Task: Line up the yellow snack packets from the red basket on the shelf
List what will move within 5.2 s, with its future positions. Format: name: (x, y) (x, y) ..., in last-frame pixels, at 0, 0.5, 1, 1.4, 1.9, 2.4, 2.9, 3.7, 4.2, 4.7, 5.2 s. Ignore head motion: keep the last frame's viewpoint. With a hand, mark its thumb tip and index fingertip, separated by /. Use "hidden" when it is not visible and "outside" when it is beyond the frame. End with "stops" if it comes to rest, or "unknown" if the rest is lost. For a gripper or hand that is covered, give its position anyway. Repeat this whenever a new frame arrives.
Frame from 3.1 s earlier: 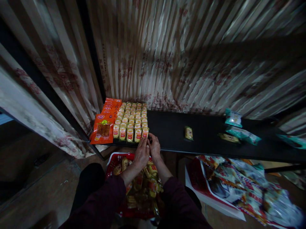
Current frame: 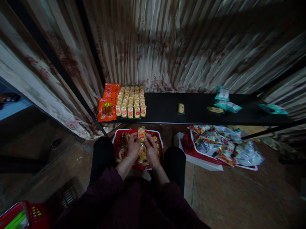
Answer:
yellow snack packet: (142, 134) (142, 133) (142, 132) (141, 132) (139, 134) (140, 136) (141, 135) (144, 134) (146, 122) (146, 115) (145, 113)
left hand: (139, 139)/(139, 134) (140, 138)/(140, 137) (141, 138)/(140, 137) (141, 138)/(139, 137) (139, 137)/(138, 138) (140, 139)/(140, 138) (140, 139)/(140, 139) (141, 139)/(143, 136) (144, 130)/(145, 125) (144, 123)/(145, 118) (143, 122)/(144, 116)
right hand: (145, 140)/(146, 134) (144, 140)/(144, 134) (144, 140)/(143, 134) (145, 141)/(142, 136) (145, 142)/(141, 137) (145, 142)/(141, 137) (143, 142)/(141, 137) (145, 140)/(145, 136) (148, 126)/(148, 124) (147, 119)/(147, 117) (147, 116)/(147, 115)

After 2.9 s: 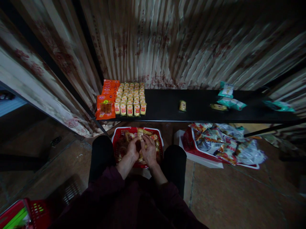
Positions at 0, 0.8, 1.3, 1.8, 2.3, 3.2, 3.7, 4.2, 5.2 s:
yellow snack packet: (140, 134) (144, 133) (146, 120) (146, 112) (145, 110) (144, 109) (144, 108) stops
left hand: (139, 138)/(140, 137) (141, 138)/(142, 135) (144, 129)/(145, 124) (144, 121)/(144, 116) (143, 120)/(144, 114) (141, 120)/(145, 114) (143, 118)/(146, 113) stops
right hand: (143, 141)/(141, 136) (145, 139)/(145, 135) (148, 125)/(148, 122) (147, 117)/(147, 115) (147, 114)/(147, 113) (147, 115)/(147, 116) (146, 114)/(146, 117) (151, 103)/(152, 101) (148, 100)/(148, 99)

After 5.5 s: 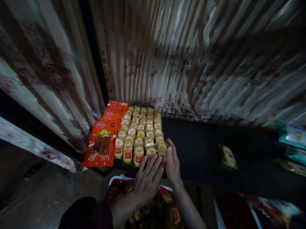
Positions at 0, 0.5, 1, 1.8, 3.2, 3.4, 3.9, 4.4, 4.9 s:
yellow snack packet: (162, 156) (162, 157) (162, 157) (154, 166) hidden hidden hidden hidden hidden
stack of orange snack bags: (106, 135) (106, 135) (106, 135) (104, 129) (110, 130) (111, 129) stops
left hand: (157, 174)/(164, 166) (157, 176)/(164, 165) (154, 176)/(162, 165) (109, 146)/(112, 136) (105, 133)/(104, 124) (106, 133)/(105, 124) (105, 131)/(105, 122) (109, 131)/(108, 123) (109, 130)/(108, 123)
right hand: (171, 147)/(169, 140) (169, 155)/(169, 146) (168, 158)/(172, 149) (128, 148)/(127, 137) (109, 117)/(108, 119) (109, 118)/(107, 119) (109, 115)/(110, 115) (111, 112)/(112, 112) (114, 108)/(115, 109)

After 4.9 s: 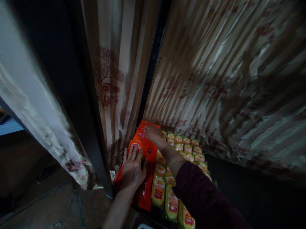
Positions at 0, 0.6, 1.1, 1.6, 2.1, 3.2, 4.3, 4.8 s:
stack of orange snack bags: (142, 155) (141, 155) (142, 154) (142, 154) (142, 155) (141, 155) (140, 156) (140, 164)
left hand: (143, 160)/(142, 149) (143, 160)/(142, 150) (143, 160)/(142, 149) (143, 161)/(142, 150) (143, 161)/(142, 150) (143, 164)/(140, 150) (137, 165)/(132, 151) outside/(165, 222)
right hand: (146, 130)/(145, 130) (142, 134)/(141, 131) (142, 131)/(142, 125) (140, 137)/(141, 137) (141, 136)/(142, 135) (140, 138)/(139, 137) (184, 177)/(176, 173) outside

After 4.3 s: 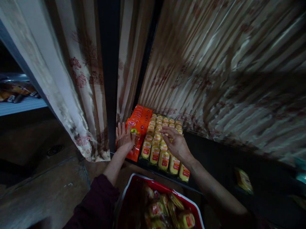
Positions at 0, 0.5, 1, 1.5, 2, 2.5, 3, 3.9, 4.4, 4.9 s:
left hand: (134, 134)/(130, 126) (144, 169)/(150, 161) outside/(154, 220) outside outside outside (162, 228)/(163, 220) outside outside outside
right hand: (164, 135)/(160, 134) (169, 221)/(160, 217) outside outside/(191, 227) outside outside outside/(169, 215) outside outside outside

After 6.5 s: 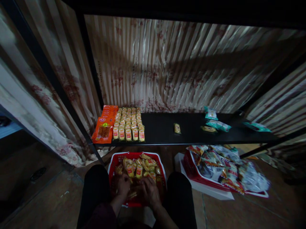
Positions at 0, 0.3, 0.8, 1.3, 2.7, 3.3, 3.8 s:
yellow snack packet: (139, 171) (139, 171) (141, 171) (143, 169) (143, 160) stops
left hand: (128, 180)/(129, 180) (135, 179)/(134, 180) (143, 177)/(140, 175) (143, 172)/(141, 168) (144, 166)/(143, 161) stops
right hand: (144, 182)/(140, 182) (145, 174)/(142, 172) unknown

